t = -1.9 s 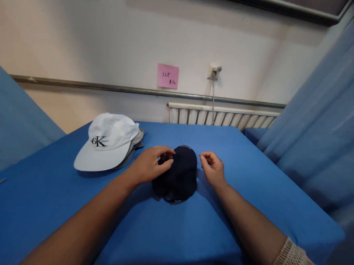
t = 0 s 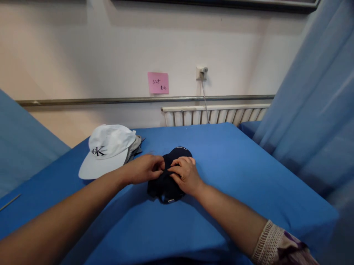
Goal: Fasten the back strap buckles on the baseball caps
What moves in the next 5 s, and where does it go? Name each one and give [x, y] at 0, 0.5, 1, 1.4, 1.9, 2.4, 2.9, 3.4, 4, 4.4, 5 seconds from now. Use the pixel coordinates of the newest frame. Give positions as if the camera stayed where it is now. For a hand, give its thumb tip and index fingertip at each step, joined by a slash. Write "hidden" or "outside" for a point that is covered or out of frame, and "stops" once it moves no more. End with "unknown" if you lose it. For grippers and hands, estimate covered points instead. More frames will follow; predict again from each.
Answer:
navy baseball cap: [170, 175] [170, 177] [169, 176] [168, 181] [181, 182] [180, 182] [178, 183] [178, 184] [179, 185] [178, 184] [178, 181]
left hand: [161, 174]/[163, 173] [171, 173]/[168, 172] [161, 159]/[164, 157] [162, 155]/[168, 163] [173, 148]/[176, 154] [159, 164]/[161, 158] [162, 162]/[163, 160] [169, 165]/[174, 163] [176, 165]/[176, 158] [169, 159]/[170, 157] [163, 156]/[163, 157]
right hand: [171, 174]/[168, 172] [176, 172]/[172, 168] [194, 158]/[191, 156] [205, 150]/[202, 149] [191, 159]/[191, 155] [193, 157]/[192, 155] [188, 159]/[188, 154] [172, 158]/[179, 160] [176, 158]/[182, 162] [180, 157]/[182, 160] [185, 162]/[184, 156]

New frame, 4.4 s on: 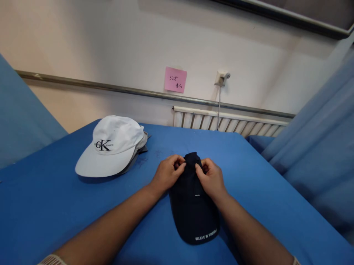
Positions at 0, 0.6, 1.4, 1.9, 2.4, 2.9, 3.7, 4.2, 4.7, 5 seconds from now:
navy baseball cap: [194, 197] [190, 192] [192, 192] [195, 190] [196, 190] [195, 185] [235, 129] [234, 132] [234, 135] [234, 135]
left hand: [184, 165]/[185, 162] [177, 161]/[175, 161] [176, 158]/[174, 158] [185, 153]/[184, 150] [184, 151]/[184, 147] [168, 162]/[167, 161] [173, 167]/[173, 169] unknown
right hand: [197, 165]/[198, 169] [197, 170]/[196, 163] [202, 163]/[202, 163] [211, 156]/[209, 159] [231, 230]/[226, 227] [216, 214]/[218, 214] [245, 137]/[242, 138] unknown

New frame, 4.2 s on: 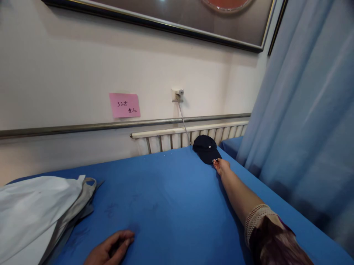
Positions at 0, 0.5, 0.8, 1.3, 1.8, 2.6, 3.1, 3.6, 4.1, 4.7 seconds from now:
white CK baseball cap: [32, 217] [32, 217] [32, 217] [32, 217] [36, 234] [153, 226] [167, 210] [151, 203] [149, 208] [150, 206]

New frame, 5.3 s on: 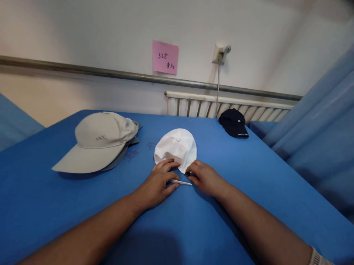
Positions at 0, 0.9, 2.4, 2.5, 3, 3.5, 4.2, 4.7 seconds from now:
left hand: [177, 185]/[180, 184] [176, 174]/[177, 177] [176, 172]/[172, 178] [176, 173]/[172, 178] [176, 173]/[172, 178] [177, 173]/[172, 179] [178, 173]/[179, 177] [178, 173]/[177, 177]
right hand: [191, 178]/[186, 175] [192, 181]/[188, 178] [189, 175]/[185, 170] [189, 175]/[185, 170] [189, 175]/[185, 170] [188, 176]/[184, 170] [186, 175]/[183, 169] [186, 177]/[180, 172]

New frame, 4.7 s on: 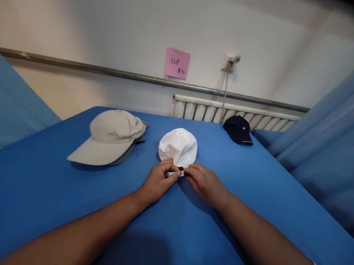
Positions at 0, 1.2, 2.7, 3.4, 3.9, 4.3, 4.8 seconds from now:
left hand: [181, 172]/[180, 177] [180, 174]/[179, 176] [174, 172]/[177, 168] [178, 168]/[179, 167] [181, 173]/[190, 168] [181, 173]/[188, 174] [180, 169]/[183, 167]
right hand: [189, 177]/[182, 172] [191, 174]/[188, 169] [189, 174]/[187, 169] [192, 171]/[190, 165] [188, 173]/[186, 167] [183, 175]/[183, 168] [192, 170]/[193, 159]

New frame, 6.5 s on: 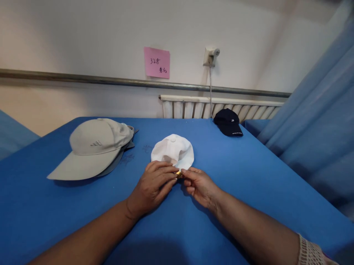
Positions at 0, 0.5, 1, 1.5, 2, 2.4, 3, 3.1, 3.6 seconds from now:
white CK baseball cap: [173, 152] [173, 153] [173, 153] [173, 152] [174, 152] [175, 152] [177, 150] [176, 151] [179, 156]
left hand: [173, 181]/[180, 177] [175, 176]/[177, 174] [177, 176]/[178, 175] [177, 175]/[178, 174] [177, 174]/[178, 171] [176, 177]/[180, 170] [164, 162]/[158, 150] [164, 162]/[159, 150] [163, 162]/[163, 160]
right hand: [181, 170]/[184, 173] [179, 173]/[182, 176] [175, 176]/[182, 182] [174, 175]/[180, 181] [178, 177]/[177, 178] [179, 171]/[180, 176] [187, 163]/[185, 165] [185, 165]/[185, 167] [199, 158]/[199, 153]

